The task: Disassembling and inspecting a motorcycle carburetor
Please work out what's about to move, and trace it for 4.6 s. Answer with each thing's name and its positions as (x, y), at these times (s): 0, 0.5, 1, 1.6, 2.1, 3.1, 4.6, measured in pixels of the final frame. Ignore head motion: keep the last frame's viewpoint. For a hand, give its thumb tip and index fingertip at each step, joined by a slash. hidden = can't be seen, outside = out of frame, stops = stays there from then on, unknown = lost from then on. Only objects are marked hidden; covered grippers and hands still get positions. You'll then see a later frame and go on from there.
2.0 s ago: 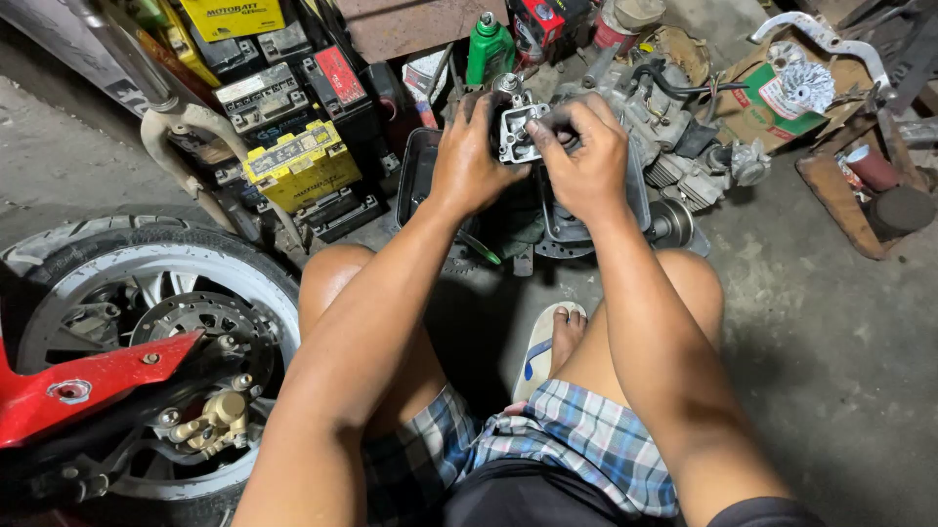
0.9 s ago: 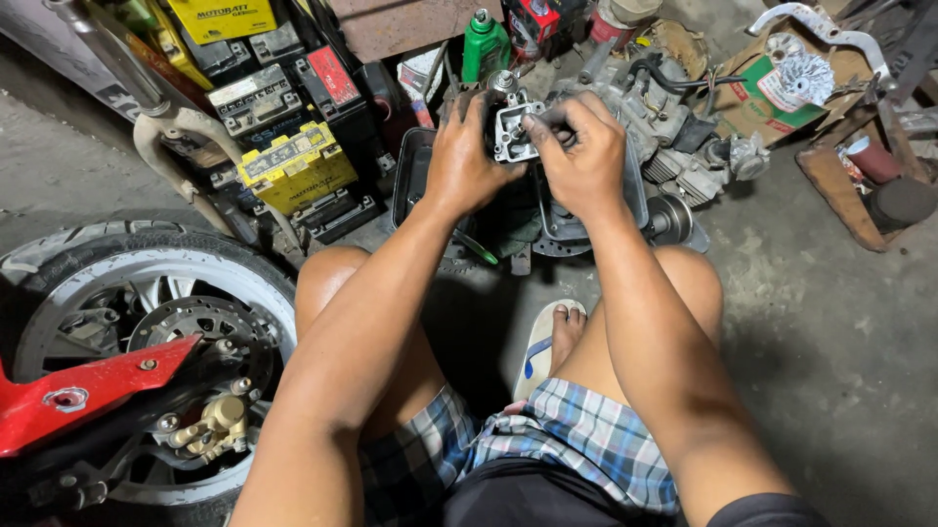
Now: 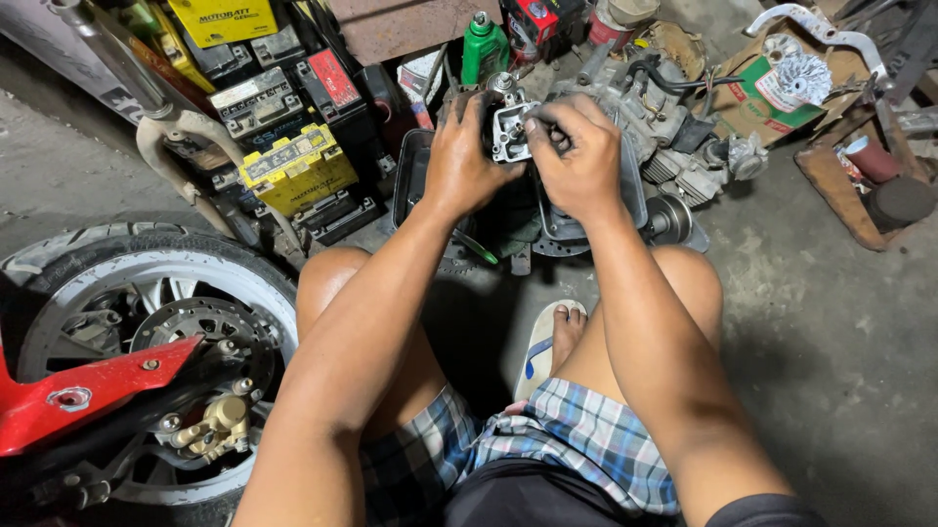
right hand: (533, 121)/(532, 116) (531, 122)/(544, 132) (527, 124)/(541, 129) (529, 122)/(538, 130) (529, 121)/(543, 137) (531, 123)/(532, 123) (525, 118)/(534, 121)

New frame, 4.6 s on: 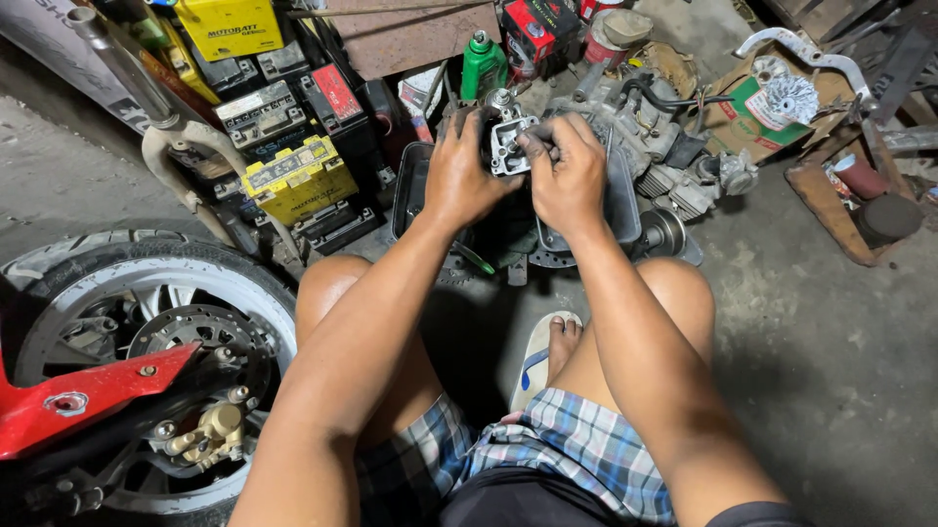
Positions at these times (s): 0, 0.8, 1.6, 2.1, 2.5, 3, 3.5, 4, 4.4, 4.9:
silver metal carburetor: (511, 143) (508, 125) (529, 135) (546, 131) (553, 130) (537, 145) (571, 131) (521, 140) (491, 140) (485, 140)
left hand: (522, 181)/(485, 112) (497, 155)/(477, 99) (517, 162)/(499, 99) (532, 170)/(510, 99) (494, 124)/(442, 98) (552, 121)/(500, 108) (518, 129)/(503, 112) (504, 115)/(462, 130) (480, 115)/(461, 114) (468, 110)/(456, 118)
right hand: (522, 132)/(531, 136) (495, 155)/(558, 100) (513, 139)/(539, 118) (530, 131)/(550, 116) (539, 131)/(576, 104) (533, 164)/(566, 120) (567, 143)/(600, 116) (501, 168)/(538, 112) (577, 165)/(603, 156) (583, 190)/(622, 150)

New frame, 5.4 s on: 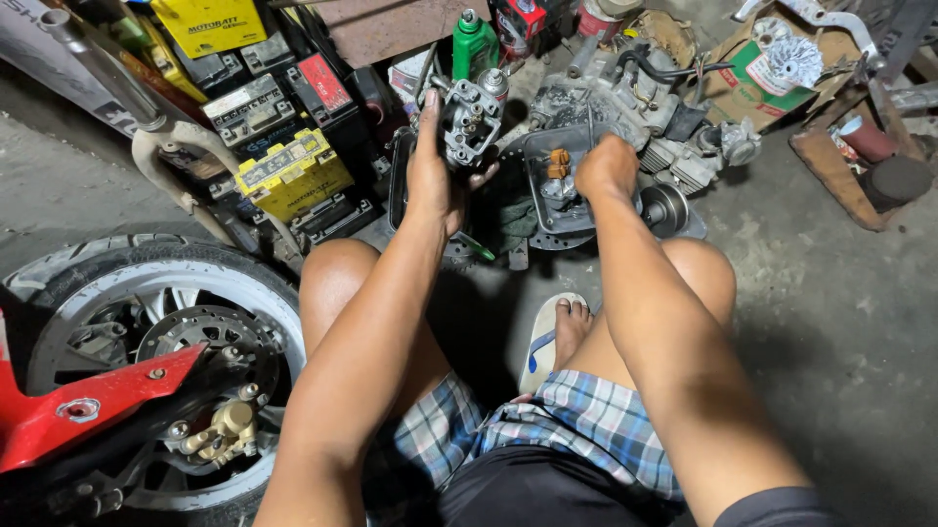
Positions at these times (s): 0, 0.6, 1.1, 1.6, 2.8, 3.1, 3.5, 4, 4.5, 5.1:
silver metal carburetor: (466, 122) (475, 116) (488, 119) (469, 113) (448, 112) (457, 110) (461, 118) (470, 116) (437, 88) (403, 75)
screwdriver with red and black handle: (591, 139) (588, 101) (560, 107) (566, 110) (552, 105) (553, 109) (549, 112) (565, 100) (547, 65) (541, 110)
left hand: (432, 99)/(463, 105) (436, 99)/(485, 82) (448, 95)/(499, 84) (428, 92)/(468, 74) (400, 89)/(446, 70) (410, 89)/(447, 66) (417, 80)/(473, 85) (428, 94)/(479, 87) (416, 63)/(404, 56) (413, 48)/(364, 60)
right hand: (594, 170)/(602, 147) (582, 100)/(584, 101) (549, 110)/(551, 103) (581, 95)/(577, 101) (602, 86)/(593, 88) (599, 83)/(595, 91) (568, 93)/(570, 104) (540, 108)/(543, 95) (549, 102)/(546, 53) (556, 139)/(553, 102)

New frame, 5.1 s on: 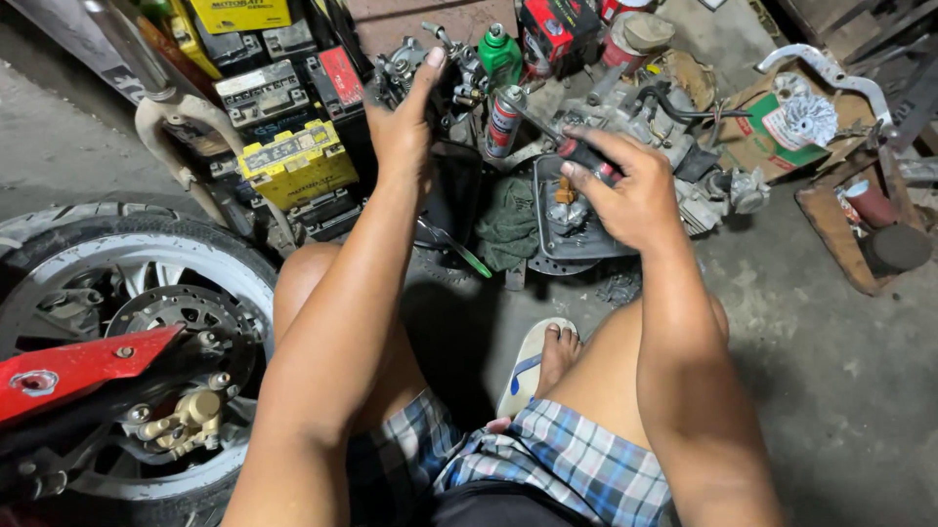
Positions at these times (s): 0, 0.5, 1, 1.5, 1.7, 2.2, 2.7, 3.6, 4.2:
silver metal carburetor: (422, 82) (415, 82) (420, 82) (425, 81) (428, 78) (435, 78) (438, 84) (437, 92) (436, 97)
screwdriver with red and black handle: (557, 138) (561, 145) (557, 153) (557, 160) (561, 160) (556, 164) (561, 167) (628, 166) (605, 182)
left hand: (435, 58)/(384, 62) (441, 64)/(386, 65) (454, 70)/(393, 66) (470, 83)/(365, 65) (475, 85)/(379, 57) (486, 85)/(384, 53) (487, 91)/(401, 65) (468, 80)/(406, 79) (464, 89)/(414, 91)
right hand: (568, 168)/(570, 130) (570, 171)/(572, 138) (569, 176)/(569, 140) (564, 184)/(569, 152) (570, 183)/(574, 156) (566, 187)/(562, 155) (558, 178)/(552, 154) (625, 149)/(625, 149) (605, 205)/(622, 151)

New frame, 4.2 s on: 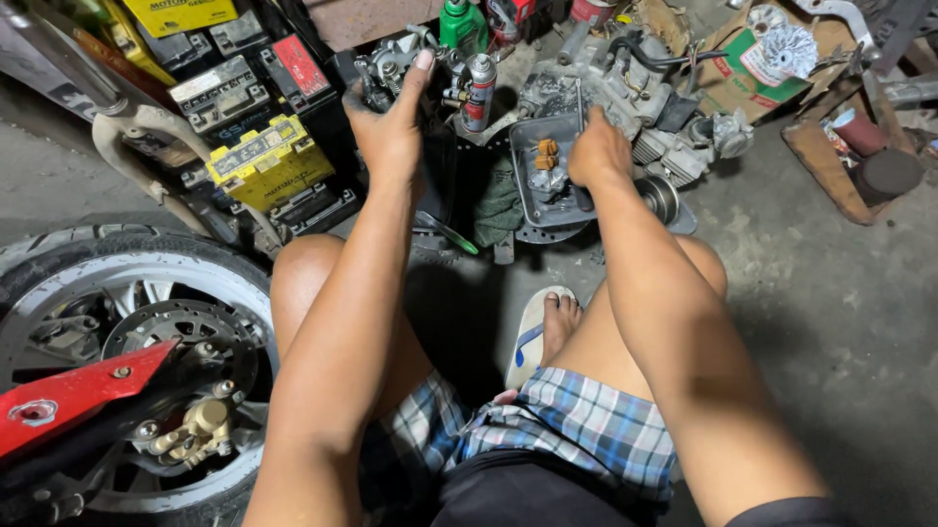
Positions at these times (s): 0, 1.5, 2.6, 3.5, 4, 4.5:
silver metal carburetor: (396, 76) (508, 145) (498, 148) stops
left hand: (422, 63)/(373, 73) (490, 114)/(460, 153) (500, 165)/(456, 135) (498, 172)/(450, 135) (497, 173)/(447, 131) (501, 177)/(458, 136)
right hand: (587, 166)/(598, 108) (512, 162)/(519, 113) (512, 176)/(506, 131) (510, 180)/(505, 123) (498, 183)/(495, 111) (503, 182)/(498, 118)

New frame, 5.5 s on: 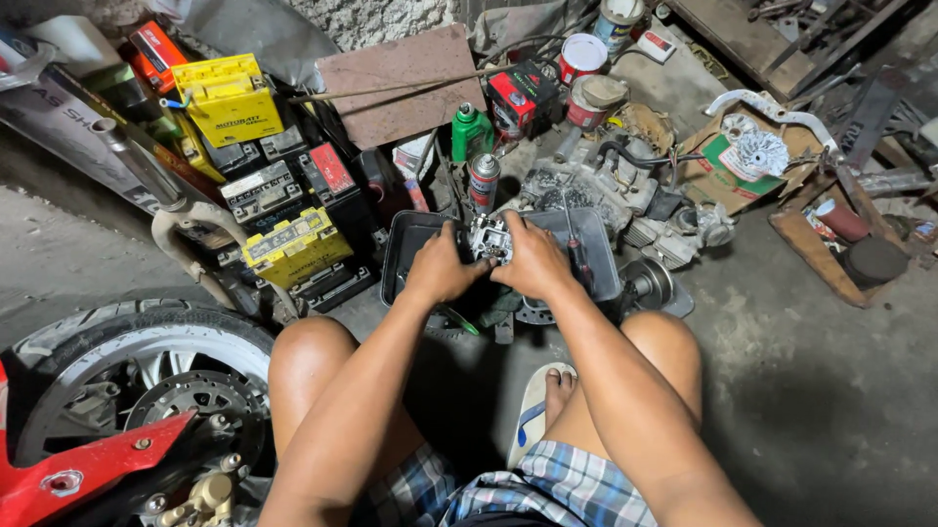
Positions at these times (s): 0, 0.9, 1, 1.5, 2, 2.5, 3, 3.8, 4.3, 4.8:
left hand: (488, 265)/(450, 227) (493, 264)/(464, 223) (491, 263)/(469, 221) (496, 265)/(467, 221) (490, 259)/(467, 227) (492, 255)/(463, 227) (484, 258)/(463, 231) (488, 249)/(474, 235) (482, 263)/(464, 256) (485, 270)/(457, 265)
right hand: (495, 271)/(503, 223) (501, 274)/(520, 253) (503, 273)/(520, 251) (505, 283)/(518, 252) (504, 277)/(511, 244) (506, 276)/(516, 254) (496, 279)/(520, 257) (488, 287)/(517, 247) (498, 288)/(507, 226) (489, 276)/(491, 230)

